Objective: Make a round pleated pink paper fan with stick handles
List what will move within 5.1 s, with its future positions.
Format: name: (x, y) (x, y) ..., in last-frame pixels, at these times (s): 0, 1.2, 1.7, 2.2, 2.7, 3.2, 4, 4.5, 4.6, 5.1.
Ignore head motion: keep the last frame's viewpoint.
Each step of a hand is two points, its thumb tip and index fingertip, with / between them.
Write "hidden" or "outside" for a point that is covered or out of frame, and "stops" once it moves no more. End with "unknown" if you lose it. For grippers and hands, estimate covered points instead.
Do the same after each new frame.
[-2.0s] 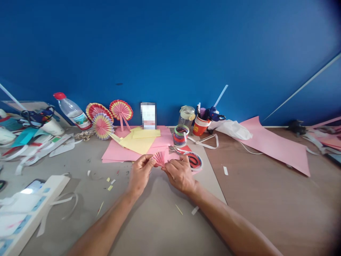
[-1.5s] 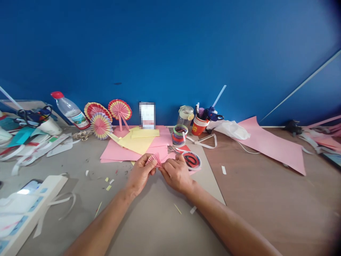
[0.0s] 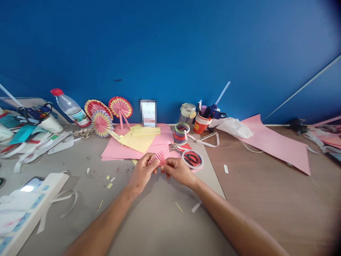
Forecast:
pink pleated paper fan: (158, 159) (166, 151) (170, 149) (169, 157) (170, 173) (160, 153) (162, 153) (166, 154) stops
left hand: (160, 159)/(159, 160) (164, 162)/(162, 165) (165, 164)/(164, 165) (150, 152)/(149, 146) (156, 157)/(156, 147) (153, 154)/(153, 152) (147, 157)/(144, 146) (161, 166)/(164, 160) (160, 165)/(163, 160) (157, 164)/(158, 162)
right hand: (161, 167)/(163, 172) (170, 151)/(171, 158) (175, 149)/(175, 156) (174, 152)/(177, 159) (170, 160)/(168, 165) (182, 143)/(167, 150) (174, 153)/(173, 151) (173, 152)/(173, 152) (172, 152)/(173, 153) (177, 145)/(172, 151)

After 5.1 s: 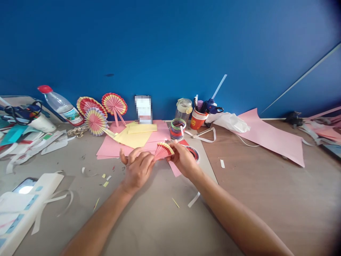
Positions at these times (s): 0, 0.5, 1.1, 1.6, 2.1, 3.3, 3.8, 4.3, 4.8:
pink pleated paper fan: (163, 151) (139, 140) (131, 138) (132, 140) (150, 148) (155, 160) (155, 162) (155, 162) (160, 163)
left hand: (153, 161)/(154, 160) (137, 147)/(134, 146) (127, 143)/(125, 142) (128, 143)/(127, 141) (147, 151)/(146, 148) (157, 159)/(157, 156) (158, 162)/(158, 161) (158, 163)/(159, 159) (157, 169)/(160, 156)
right hand: (172, 141)/(168, 148) (166, 151)/(164, 149) (148, 151)/(147, 151) (155, 146)/(152, 149) (159, 151)/(158, 155) (160, 156)/(158, 159) (161, 158)/(160, 162) (161, 159)/(160, 163) (165, 158)/(164, 163)

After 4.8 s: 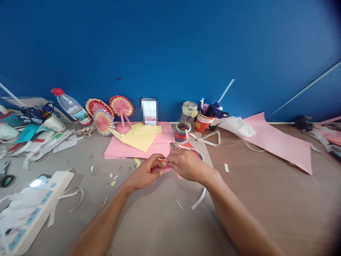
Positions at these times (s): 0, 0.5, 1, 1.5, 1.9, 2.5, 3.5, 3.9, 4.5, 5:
pink pleated paper fan: (166, 166) (158, 156) (153, 148) (152, 147) (156, 151) (154, 154) (155, 155) (153, 154) (136, 150) (144, 151)
stack of colorful rolls: (182, 132) (182, 132) (182, 132) (182, 132) (182, 132) (182, 132) (179, 135) (179, 144) stops
short white tape strip: (187, 134) (187, 134) (187, 134) (187, 134) (187, 134) (187, 134) (185, 134) (192, 128) (210, 142) (209, 146)
left hand: (163, 171)/(166, 159) (150, 164)/(151, 154) (150, 152)/(146, 147) (149, 152)/(145, 147) (151, 156)/(149, 150) (145, 160)/(145, 153) (148, 159)/(148, 153) (146, 159)/(146, 152) (129, 155)/(127, 156) (137, 156)/(136, 149)
right hand: (171, 161)/(169, 166) (170, 156)/(167, 162) (166, 159)/(166, 164) (183, 140)/(178, 143) (200, 129)/(198, 130) (193, 131)/(190, 134) (187, 135)/(189, 137) (195, 127)/(194, 134) (208, 135)/(210, 142) (202, 154)/(211, 156)

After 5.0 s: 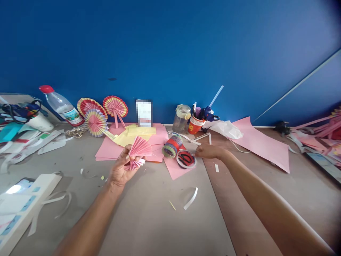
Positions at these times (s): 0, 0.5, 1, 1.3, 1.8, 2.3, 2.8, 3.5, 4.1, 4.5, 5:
pink pleated paper fan: (138, 152) (144, 154) (145, 156) (140, 156) (141, 153) (139, 147) (150, 151) (148, 149) (146, 147) (144, 147) (147, 146)
short white tape strip: (200, 147) (199, 151) (197, 155) stops
left hand: (131, 157)/(130, 150) (137, 159)/(137, 152) (136, 161)/(137, 153) (132, 162)/(131, 154) (132, 159)/(132, 152) (133, 154)/(130, 147) (145, 156)/(141, 150) (142, 155)/(138, 154) (142, 153)/(137, 153) (141, 152)/(137, 149) (145, 154)/(141, 147)
right hand: (194, 155)/(203, 157) (192, 155)/(202, 157) (195, 147)/(195, 143) (157, 159)/(148, 146) (147, 161)/(145, 161) (152, 157)/(149, 162) (152, 169)/(151, 174) (160, 166)/(159, 172) (158, 166)/(157, 172) (157, 167)/(157, 172) (163, 157)/(163, 160)

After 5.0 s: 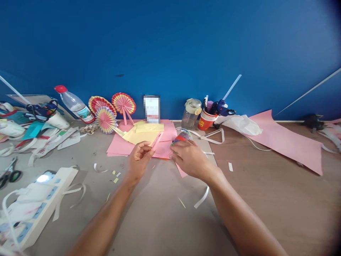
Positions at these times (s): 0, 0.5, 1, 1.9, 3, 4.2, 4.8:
pink pleated paper fan: (156, 143) (161, 146) (160, 149) (159, 152) (162, 150) (159, 145) (163, 150)
left hand: (154, 150)/(150, 144) (158, 154)/(154, 145) (158, 157)/(154, 144) (161, 161)/(160, 145) (156, 153)/(155, 152) (154, 152)/(152, 149) (156, 155)/(159, 156)
right hand: (172, 154)/(173, 158) (165, 152)/(163, 155) (165, 152)/(158, 147) (164, 155)/(162, 159) (171, 147)/(167, 153) (153, 164)/(150, 160) (166, 157)/(165, 163)

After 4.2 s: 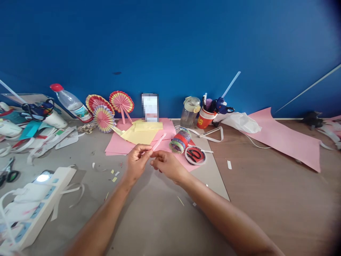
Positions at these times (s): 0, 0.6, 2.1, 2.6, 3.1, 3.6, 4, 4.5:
pink pleated paper fan: (158, 144) (161, 149) (167, 183) (170, 179) (154, 145) (150, 140) (153, 141) (152, 142)
left hand: (152, 150)/(150, 148) (154, 154)/(158, 155) (157, 180)/(157, 180) (159, 178)/(154, 174) (144, 153)/(140, 153) (144, 148)/(139, 145) (148, 149)/(143, 145) (147, 149)/(144, 143)
right hand: (151, 162)/(149, 159) (164, 156)/(164, 162) (173, 162)/(172, 170) (165, 151)/(166, 154) (159, 157)/(164, 161) (158, 163)/(159, 165) (160, 162)/(161, 165) (160, 165)/(162, 168)

